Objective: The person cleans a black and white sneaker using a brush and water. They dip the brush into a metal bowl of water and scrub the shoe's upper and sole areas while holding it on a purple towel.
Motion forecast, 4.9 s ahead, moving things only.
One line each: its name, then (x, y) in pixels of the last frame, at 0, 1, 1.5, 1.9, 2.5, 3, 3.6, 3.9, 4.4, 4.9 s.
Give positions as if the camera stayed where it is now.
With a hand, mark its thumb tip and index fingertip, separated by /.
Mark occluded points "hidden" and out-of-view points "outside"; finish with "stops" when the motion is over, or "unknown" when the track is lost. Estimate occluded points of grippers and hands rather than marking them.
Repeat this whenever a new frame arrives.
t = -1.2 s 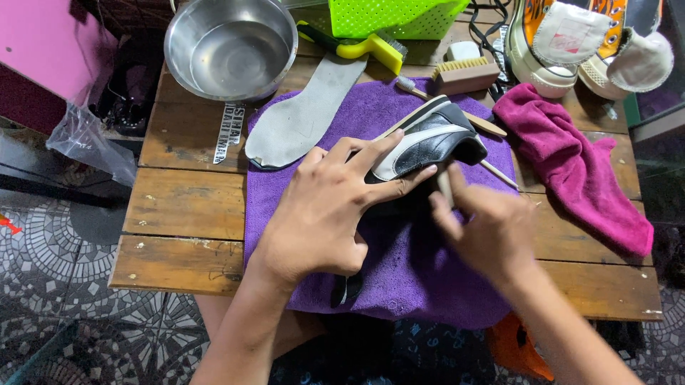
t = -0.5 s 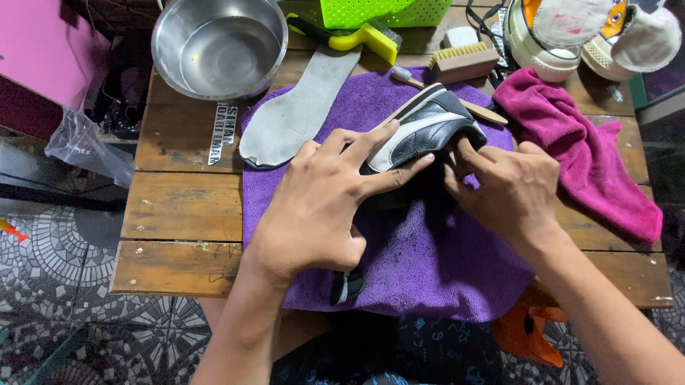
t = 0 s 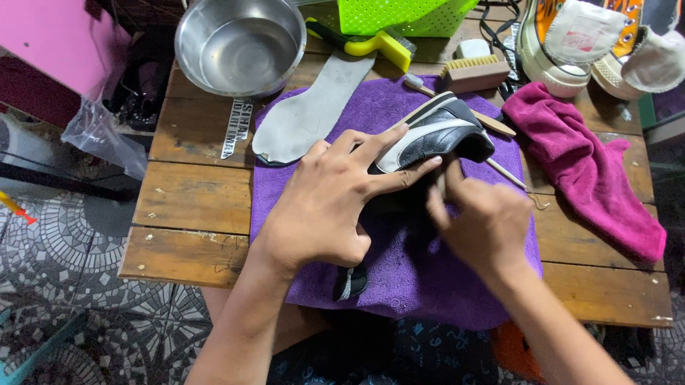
wooden scrub brush with dark bristles: (441, 184) (385, 234) (395, 228) (385, 240) (460, 185) (448, 195) (458, 183) (449, 180) (433, 205) (441, 207)
right hand: (436, 184)/(446, 156) (376, 244)/(394, 246) (398, 232)/(417, 244) (393, 238)/(410, 249) (451, 175)/(457, 165) (435, 191)/(447, 195) (446, 182)/(460, 187) (437, 180)/(440, 165) (428, 211)/(425, 198) (455, 223)/(451, 196)

